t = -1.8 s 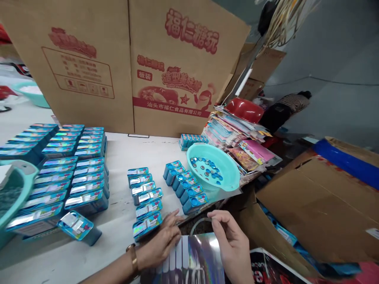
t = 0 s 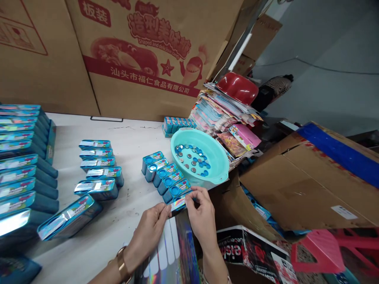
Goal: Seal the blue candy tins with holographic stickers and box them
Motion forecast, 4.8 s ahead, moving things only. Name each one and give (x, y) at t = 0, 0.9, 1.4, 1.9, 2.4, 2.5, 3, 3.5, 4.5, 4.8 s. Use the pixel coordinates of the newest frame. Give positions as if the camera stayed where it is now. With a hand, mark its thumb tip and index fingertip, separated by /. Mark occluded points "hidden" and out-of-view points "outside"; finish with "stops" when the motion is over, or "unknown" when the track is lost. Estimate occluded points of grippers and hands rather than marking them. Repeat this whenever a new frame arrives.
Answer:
holographic sticker sheet: (172, 252) outside outside outside outside outside (137, 262) (152, 250) outside outside
holographic sticker strip: hidden hidden hidden hidden outside (172, 249) (171, 195) (174, 190) (171, 202) (171, 202)
left hand: (171, 205)/(169, 219) (174, 281)/(171, 282) outside (160, 271)/outside (151, 237)/(157, 239) (150, 232)/(160, 217) (168, 198)/(162, 213) (169, 192)/(166, 207) (152, 242)/(159, 233) (138, 272)/outside
right hand: (189, 195)/(186, 201) outside/(170, 270) outside outside/(163, 278) (178, 267)/(172, 278) (187, 237)/(184, 249) (181, 187)/(181, 193) (183, 182)/(181, 185) (160, 260)/(157, 245) (163, 279)/(143, 281)

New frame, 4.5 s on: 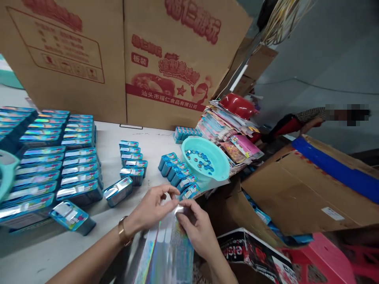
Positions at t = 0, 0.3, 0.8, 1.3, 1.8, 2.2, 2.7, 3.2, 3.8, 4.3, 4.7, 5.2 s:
holographic sticker sheet: (166, 251) (154, 267) (148, 251) (165, 213) (163, 209) (161, 217) (151, 231) (142, 256) (167, 243) (154, 213) (154, 207) (161, 212)
holographic sticker strip: hidden hidden (185, 198) (179, 175) (179, 173) (181, 173) (180, 175) (180, 175) (180, 175) hidden hidden hidden
holographic sticker strip: hidden hidden hidden hidden hidden hidden hidden hidden (180, 207) (174, 168) stops
left hand: (178, 198)/(180, 197) (172, 208)/(165, 222) (165, 211)/(176, 191) (176, 174)/(168, 183) (174, 175)/(171, 181) (177, 177)/(172, 184) (170, 179)/(169, 187) (168, 210)/(166, 219) (162, 199)/(166, 204) (173, 169)/(170, 182) (172, 167)/(169, 177) (175, 167)/(174, 178)
right hand: (180, 214)/(178, 206) (185, 217)/(176, 209) (194, 192)/(194, 199) (186, 169)/(186, 173) (186, 168)/(186, 172) (187, 169)/(184, 166) (183, 183)/(180, 173) (175, 213)/(170, 216) (185, 195)/(183, 202) (179, 163)/(179, 167) (181, 162)/(180, 165) (182, 163)/(179, 162)

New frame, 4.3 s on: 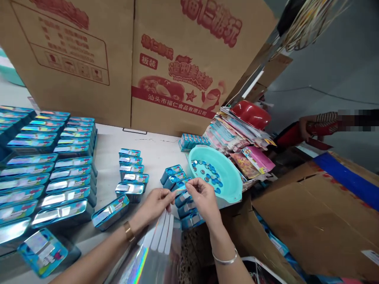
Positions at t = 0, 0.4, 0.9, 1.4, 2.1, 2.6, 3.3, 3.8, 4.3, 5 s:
holographic sticker sheet: (153, 252) (153, 239) (161, 244) (165, 250) outside outside outside (169, 250) (163, 242) (163, 245)
holographic sticker strip: hidden hidden hidden hidden hidden hidden (184, 237) (172, 182) stops
left hand: (179, 191)/(174, 205) (177, 185)/(173, 197) (180, 185)/(178, 197) (179, 189)/(177, 199) (167, 251)/(166, 255) (168, 279)/outside (165, 258)/(177, 219) (168, 181)/(166, 195) (165, 177)/(163, 181) (162, 179)/(163, 179)
right hand: (187, 183)/(186, 187) (188, 179)/(187, 182) (188, 179)/(185, 177) (190, 181)/(181, 176) (177, 261)/(173, 252) (186, 281)/(174, 278) (196, 218)/(195, 227) (179, 174)/(181, 180) (180, 173)/(179, 177) (180, 175)/(179, 174)

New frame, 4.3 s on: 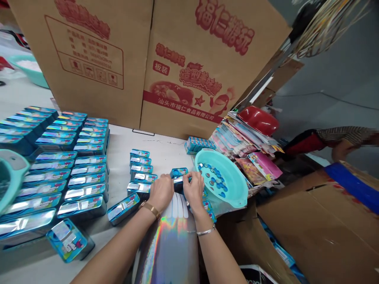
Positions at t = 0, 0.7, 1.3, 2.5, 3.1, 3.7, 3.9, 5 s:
holographic sticker sheet: (171, 241) (170, 243) (162, 267) hidden (159, 235) (163, 229) (161, 229) outside
blue candy tin: (179, 185) (178, 184) (177, 195) (177, 195) hidden hidden hidden (173, 190)
holographic sticker strip: (179, 180) (179, 181) (179, 190) (179, 190) hidden hidden hidden hidden
holographic sticker strip: hidden hidden hidden (186, 219) (177, 171) stops
left hand: (173, 178)/(170, 182) (170, 180)/(170, 180) (179, 212)/(173, 219) unknown
right hand: (187, 175)/(186, 179) (187, 177)/(186, 176) (185, 223)/(180, 213) (199, 200)/(199, 208) (184, 167)/(183, 170) (183, 167)/(181, 169) (183, 167)/(181, 170) (175, 181)/(182, 173)

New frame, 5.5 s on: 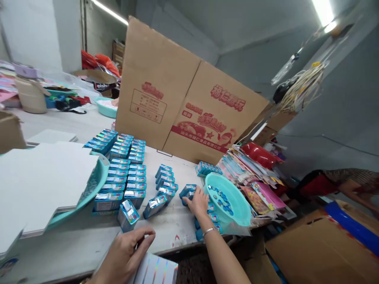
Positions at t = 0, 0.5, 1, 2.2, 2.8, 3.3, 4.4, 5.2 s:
holographic sticker sheet: (151, 270) (114, 271) outside (14, 183) (14, 183) (14, 183) (101, 152) (133, 150)
blue candy tin: (128, 215) (128, 215) (128, 215) (128, 215) (134, 224) (167, 209) (172, 210) (172, 210)
blue candy tin: (155, 206) (155, 206) (155, 206) (155, 206) (155, 208) (168, 199) stops
left hand: (154, 235)/(156, 238) (119, 238)/(123, 235) (105, 246)/(111, 234) (91, 229)/(97, 197) (133, 231)/(128, 211) (167, 219)/(157, 197) outside unknown
right hand: (186, 196)/(198, 185) (187, 186)/(190, 180) outside (163, 232)/(170, 221) (158, 211)/(156, 202) (176, 203)/(174, 195) (127, 147)/(133, 144) (86, 170)/(96, 165)

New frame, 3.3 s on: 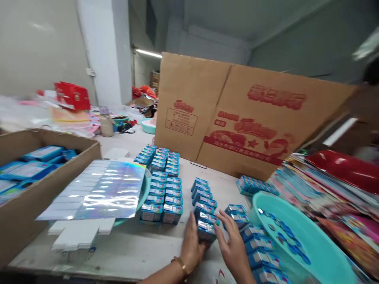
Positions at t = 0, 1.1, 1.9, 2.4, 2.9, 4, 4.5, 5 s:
holographic sticker sheet: (98, 189) (145, 165) (169, 162) stops
stack of white box blanks: (80, 232) (80, 232) (80, 232) (92, 200) (88, 196) (173, 253) (193, 271) (196, 266)
left hand: (206, 242)/(194, 213) (24, 240)/(22, 227) unknown
right hand: (216, 227)/(214, 216) (164, 162)/(169, 158) (135, 182)/(142, 177) (117, 200)/(129, 184) (117, 184)/(134, 170) (182, 257)/(193, 230) (206, 281)/(208, 255) (212, 258)/(206, 246)

